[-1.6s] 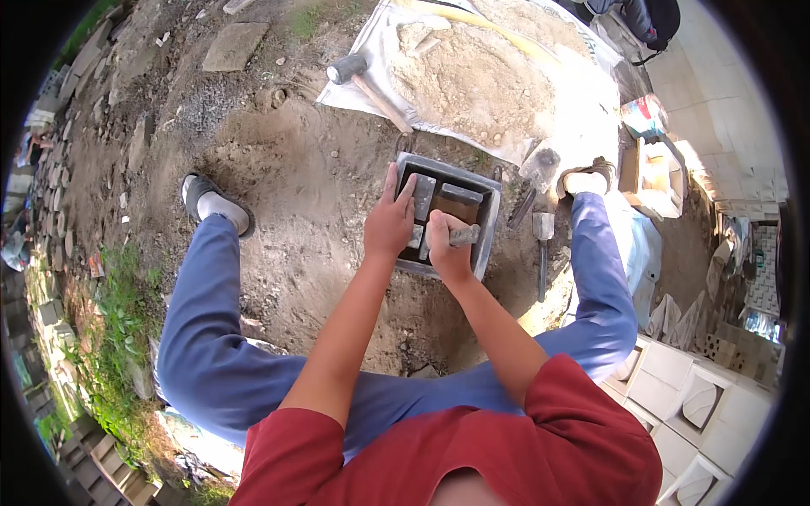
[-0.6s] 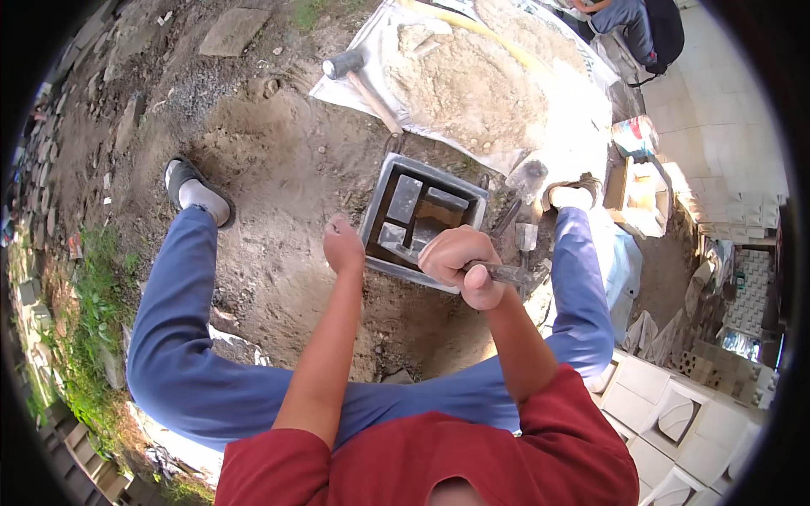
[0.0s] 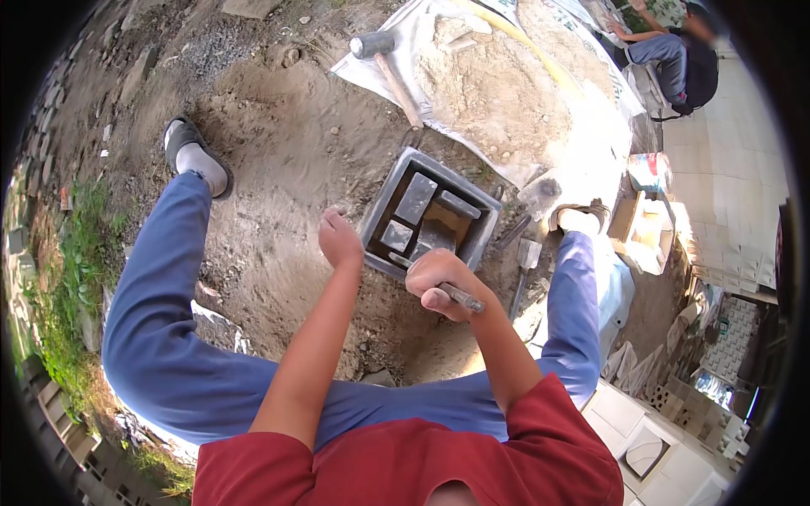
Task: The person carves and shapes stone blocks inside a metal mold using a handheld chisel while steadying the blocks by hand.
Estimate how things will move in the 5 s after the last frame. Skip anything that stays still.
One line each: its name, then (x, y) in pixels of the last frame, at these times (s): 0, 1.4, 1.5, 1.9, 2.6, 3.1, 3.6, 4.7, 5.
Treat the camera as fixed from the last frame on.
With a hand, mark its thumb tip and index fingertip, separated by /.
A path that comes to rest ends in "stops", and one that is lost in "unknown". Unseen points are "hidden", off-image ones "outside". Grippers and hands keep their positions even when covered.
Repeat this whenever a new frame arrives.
metal chisel-like tamping tool: (456, 295) (431, 266) (414, 271) (430, 262) (435, 289) (444, 302) (442, 304) (518, 323) (521, 327)
left hand: (329, 211)/(343, 212) (336, 206)/(343, 203) (339, 203)/(346, 200) (342, 202)/(347, 198) (352, 202)/(358, 211) stops
right hand: (419, 298)/(440, 290) (378, 255)/(397, 264) (376, 259)/(398, 267) (387, 252)/(407, 262) (398, 278)/(418, 286) (405, 287)/(424, 293) (399, 278)/(417, 289) (559, 331)/(512, 325) (555, 335)/(512, 325)

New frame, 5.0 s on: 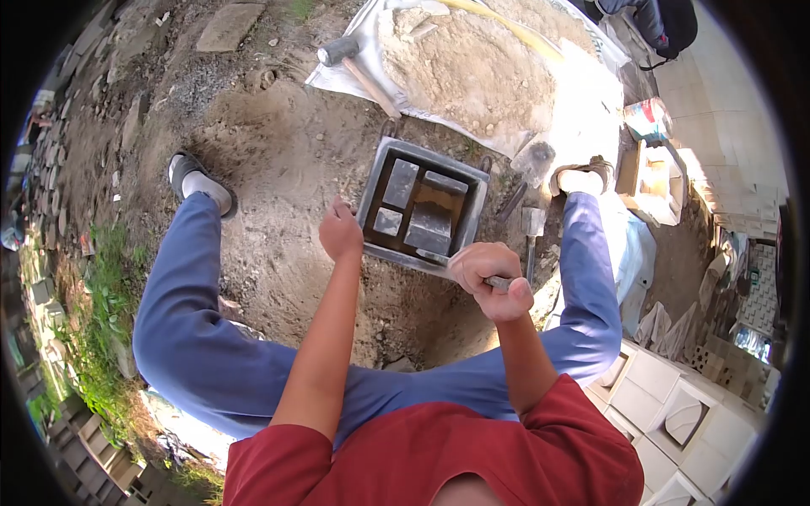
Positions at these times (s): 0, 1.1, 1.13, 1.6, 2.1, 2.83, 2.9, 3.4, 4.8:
metal chisel-like tamping tool: (494, 282) (468, 276) (470, 271) (478, 262) (458, 284) (423, 243) (409, 232) (369, 172) (395, 152)
right hand: (524, 284)/(493, 284) (497, 281)/(470, 276) (497, 278)/(470, 274) (503, 271)/(476, 273) (482, 292)/(462, 285) (563, 169)/(488, 213) (546, 150)/(472, 186) (462, 98)/(420, 116) (414, 127)/(404, 159)

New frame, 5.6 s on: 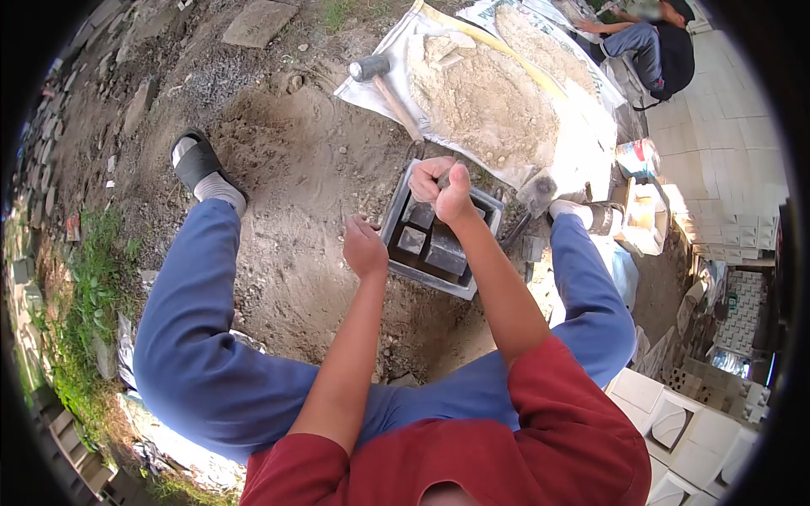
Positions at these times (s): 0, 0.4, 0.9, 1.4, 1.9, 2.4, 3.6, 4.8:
metal chisel-like tamping tool: (440, 185) (440, 196) (436, 228) (450, 227) (441, 228) (439, 224) (462, 206) (461, 166)
left hand: (359, 217)/(364, 219) (357, 216)/(365, 223) (341, 221)/(364, 221) (341, 221)/(363, 223) (343, 217)/(365, 223) (346, 216)/(364, 221) (352, 216)/(362, 218) (361, 214)/(368, 221)
right hand: (469, 161)/(443, 189) (464, 181)/(443, 202) (448, 228)/(431, 230) (450, 223)/(438, 236) (449, 217)/(446, 236) (447, 216)/(446, 237) (476, 191)/(457, 218) (483, 140)/(458, 172)

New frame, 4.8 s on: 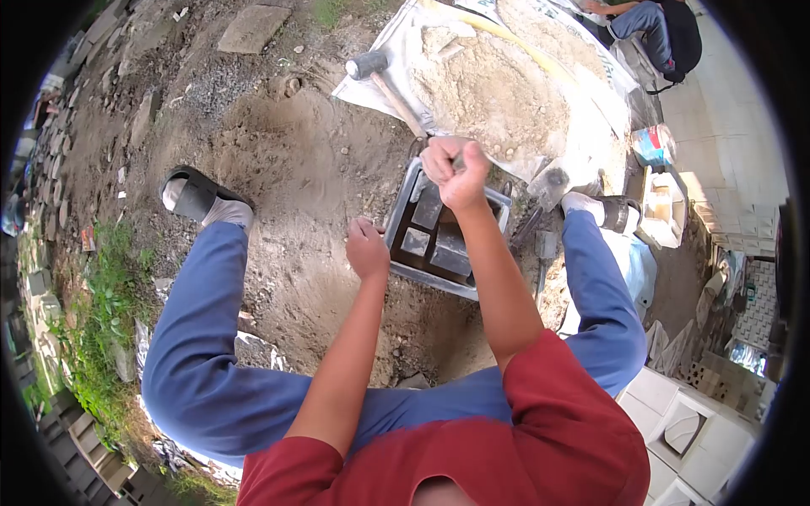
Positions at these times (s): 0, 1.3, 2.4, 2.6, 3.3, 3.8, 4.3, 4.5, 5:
metal chisel-like tamping tool: (453, 168) (440, 160) (452, 186) (434, 196) (425, 224) (427, 229) (422, 251) (425, 238) (426, 228)
left hand: (362, 218)/(370, 224) (363, 220)/(372, 230) (362, 220)/(371, 230) (361, 220)/(370, 229) (341, 225)/(371, 226) stops
right hand: (473, 139)/(453, 174) (452, 117)/(441, 160) (463, 168)/(444, 199) (453, 179)/(436, 206) (437, 206)/(426, 228) (445, 211)/(429, 237) (436, 237)/(424, 251) (436, 220)/(425, 245) (445, 217)/(427, 239)

